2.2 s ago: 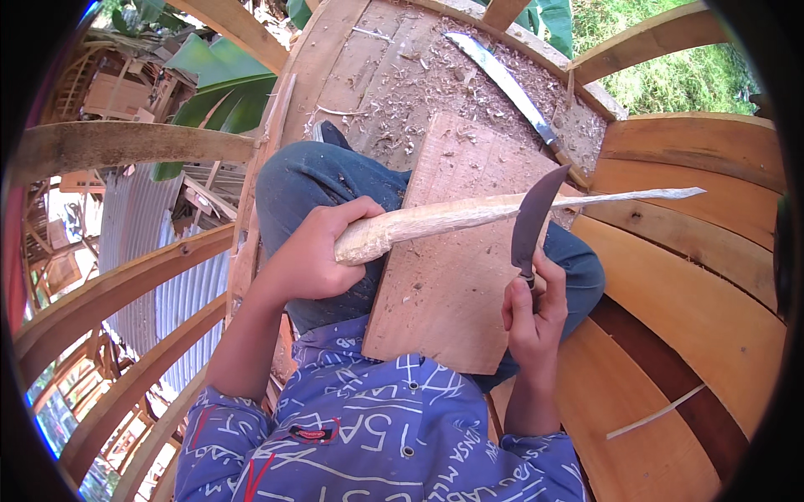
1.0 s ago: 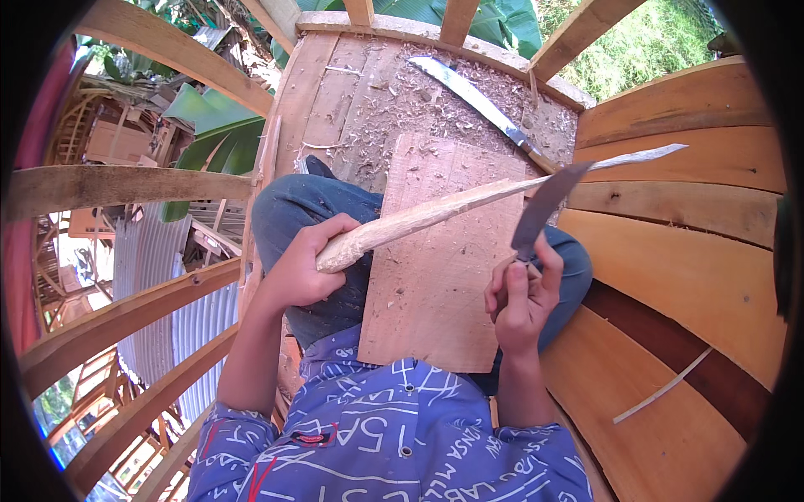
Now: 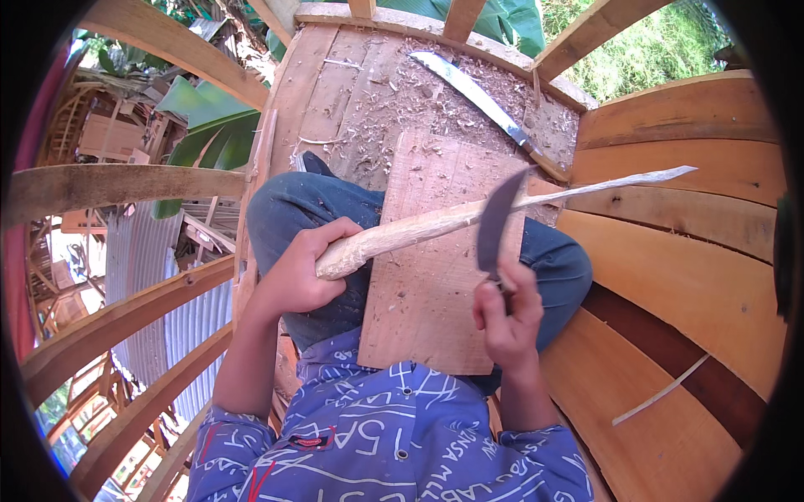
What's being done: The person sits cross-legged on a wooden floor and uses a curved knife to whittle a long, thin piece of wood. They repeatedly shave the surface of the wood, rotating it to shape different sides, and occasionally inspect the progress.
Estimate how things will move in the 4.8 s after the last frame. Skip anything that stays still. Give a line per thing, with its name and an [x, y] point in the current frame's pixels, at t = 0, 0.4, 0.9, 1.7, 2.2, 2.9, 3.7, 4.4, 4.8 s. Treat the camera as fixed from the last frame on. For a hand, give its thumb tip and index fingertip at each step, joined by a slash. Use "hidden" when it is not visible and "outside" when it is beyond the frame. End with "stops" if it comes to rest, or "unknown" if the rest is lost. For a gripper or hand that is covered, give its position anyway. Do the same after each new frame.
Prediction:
long tapered wooden stick: [475, 212] [490, 205] [490, 204] [488, 195] [483, 201] [486, 199] [485, 199] [491, 205] [484, 193]
curved dark-bladed knife: [490, 251] [538, 245] [561, 250] [526, 240] [500, 249] [468, 258] [519, 247] [468, 253] [532, 243]
right hand: [476, 288]/[480, 255] [515, 274]/[530, 241] [541, 272]/[559, 243] [510, 271]/[523, 237] [490, 277]/[499, 241] [473, 286]/[468, 246] [505, 275]/[522, 238] [477, 281]/[483, 247] [485, 280]/[493, 242]

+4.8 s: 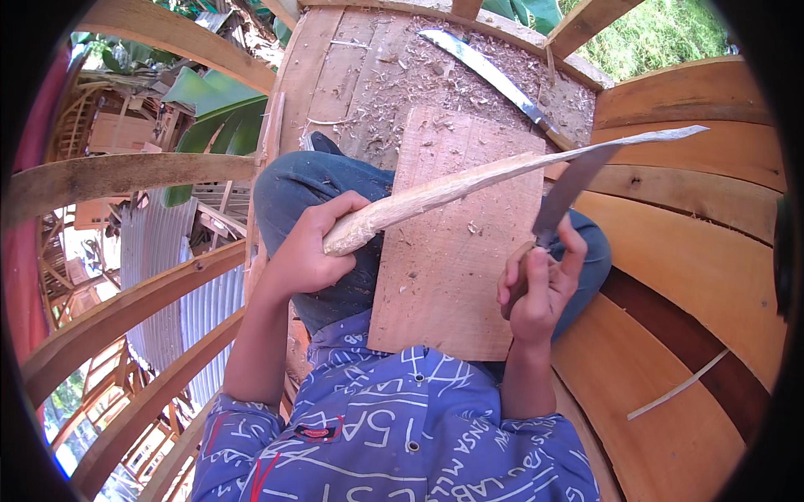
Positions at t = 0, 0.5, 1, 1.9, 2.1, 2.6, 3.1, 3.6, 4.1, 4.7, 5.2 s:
long tapered wooden stick: [496, 171] [444, 92] [506, 135] [437, 169] [441, 170] [447, 165] [443, 168] [419, 158] [421, 154] [425, 155] [429, 142]
curved dark-bladed knife: [548, 223] [469, 240] [563, 212] [497, 219] [456, 226] [642, 151] [617, 149] [471, 177] [452, 177] [443, 186] [477, 153]
left hand: [349, 255]/[371, 222] [378, 255]/[357, 207] [410, 298]/[377, 245] [369, 278]/[337, 260] [370, 272]/[341, 255] [369, 273]/[343, 256] [369, 266]/[343, 249] [370, 261]/[341, 244] [367, 260]/[340, 244] stops
right hand: [498, 263]/[507, 222] [466, 286]/[477, 240] [507, 237]/[528, 217] [487, 238]/[480, 238] [459, 247]/[473, 239] [613, 160]/[607, 190] [604, 155]/[606, 189] [477, 186]/[507, 202] [444, 196]/[480, 208] [458, 189]/[489, 204] [471, 164]/[502, 183]

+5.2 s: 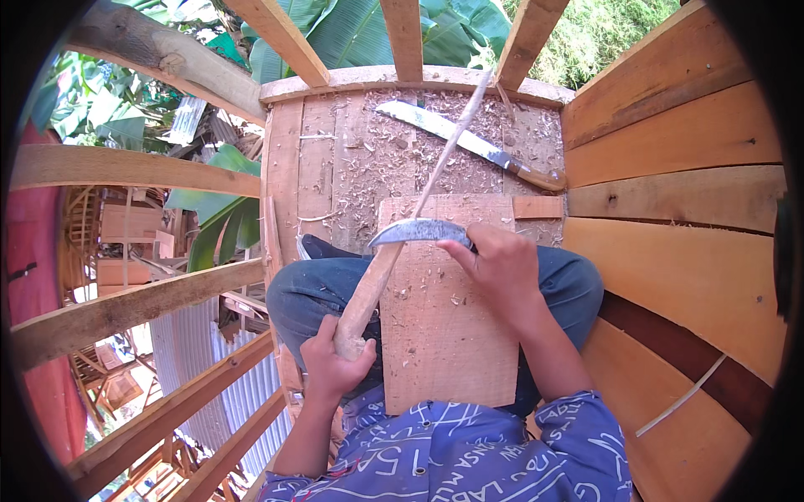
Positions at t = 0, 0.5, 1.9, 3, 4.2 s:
long tapered wooden stick: [404, 226] [390, 219] [399, 217] [403, 228] [396, 221]
curved dark-bladed knife: [445, 232] [506, 188] [471, 200] [524, 168] [460, 224]
right hand: [439, 247]/[474, 252] [503, 195]/[521, 212] [462, 214]/[505, 222] [513, 178]/[538, 205] [457, 237]/[490, 242]

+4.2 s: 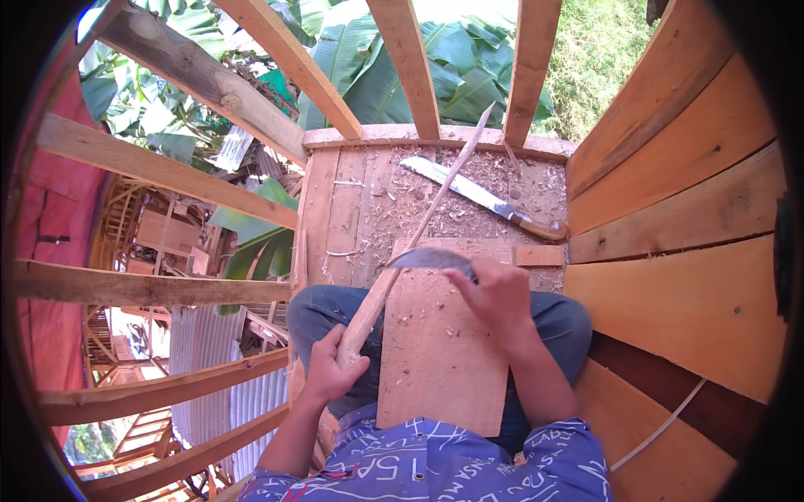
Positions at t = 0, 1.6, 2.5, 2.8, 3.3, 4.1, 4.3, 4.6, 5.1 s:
long tapered wooden stick: [402, 257] [433, 282] [450, 309] [413, 291] [410, 294] [427, 294] [429, 296] [437, 319] [392, 269]
curved dark-bladed knife: [452, 262] [500, 227] [515, 245] [498, 250] [495, 246] [496, 247] [498, 250] [536, 221] [504, 224]
left hand: [370, 361]/[356, 346] [379, 382]/[352, 374] [390, 391]/[387, 369] [357, 378]/[354, 366] [355, 383]/[351, 373] [366, 393]/[368, 377] [369, 398]/[370, 382] [371, 402]/[369, 388] [375, 381]/[357, 362]
right hand: [447, 272]/[480, 280] [516, 232]/[527, 251] [490, 254]/[479, 264] [486, 259]/[497, 272] [480, 259]/[516, 269] [480, 261]/[522, 270] [479, 261]/[523, 271] [528, 230]/[543, 247] [499, 236]/[511, 251]

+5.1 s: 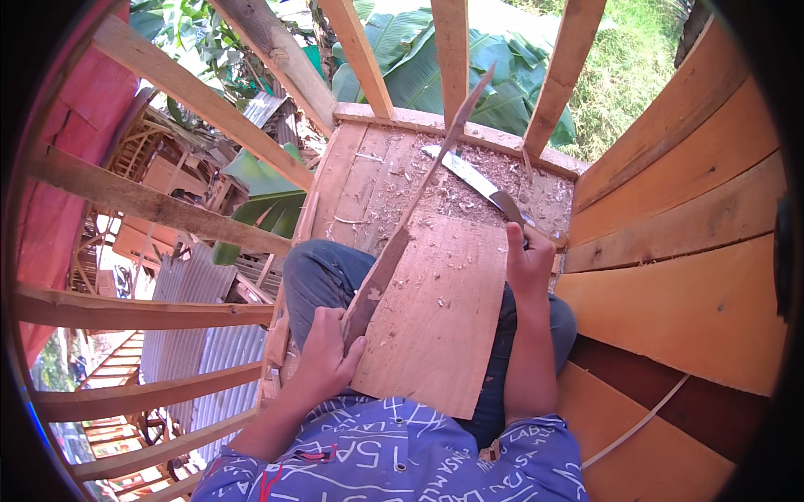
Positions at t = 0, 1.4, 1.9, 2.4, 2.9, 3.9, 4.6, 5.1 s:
long tapered wooden stick: [402, 233] [494, 250] [475, 217] [467, 242] [459, 250] [445, 249] [435, 245] [428, 240]
curved dark-bladed knife: [514, 215] [508, 254] [476, 295] [469, 293] [482, 292] [443, 304] [474, 290] [478, 298]
left hand: [361, 339]/[348, 316] [424, 349]/[436, 332] [404, 328]/[391, 287] [380, 338]/[387, 294] [379, 338]/[383, 294] [363, 329]/[371, 293] [366, 330]/[367, 289] [358, 328]/[361, 291]
right hand: [508, 222]/[515, 242] [493, 261]/[476, 267] [453, 315]/[461, 329] [459, 334]/[478, 316] [480, 324]/[485, 295] [457, 331]/[455, 308] [464, 325]/[471, 295] [462, 330]/[465, 304]

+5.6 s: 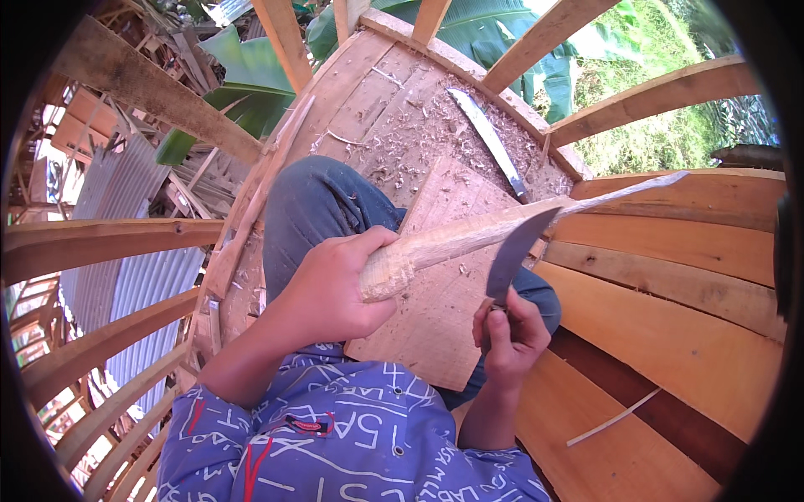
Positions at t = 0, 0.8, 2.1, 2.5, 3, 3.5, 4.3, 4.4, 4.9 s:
long tapered wooden stick: [509, 221] [507, 220] [500, 225] [498, 219] [496, 223] [495, 221] [524, 189] [531, 217] [533, 253]
curved dark-bladed knife: [499, 284] [523, 279] [499, 278] [457, 286] [478, 283] [478, 282] [535, 270] [534, 269] [541, 276]
left hand: [384, 291]/[397, 248] [380, 289]/[395, 251] [381, 287]/[396, 250] [378, 286]/[393, 250] [376, 288]/[393, 251] [377, 287]/[391, 250] [413, 289]/[400, 230] [423, 305]/[410, 242] [450, 358]/[450, 322]
right hand: [477, 316]/[487, 292] [495, 313]/[510, 285] [485, 311]/[492, 284] [467, 314]/[469, 289] [481, 311]/[488, 283] [477, 309]/[483, 282] [521, 295]/[536, 268] [516, 288]/[535, 263] [513, 278]/[529, 268]

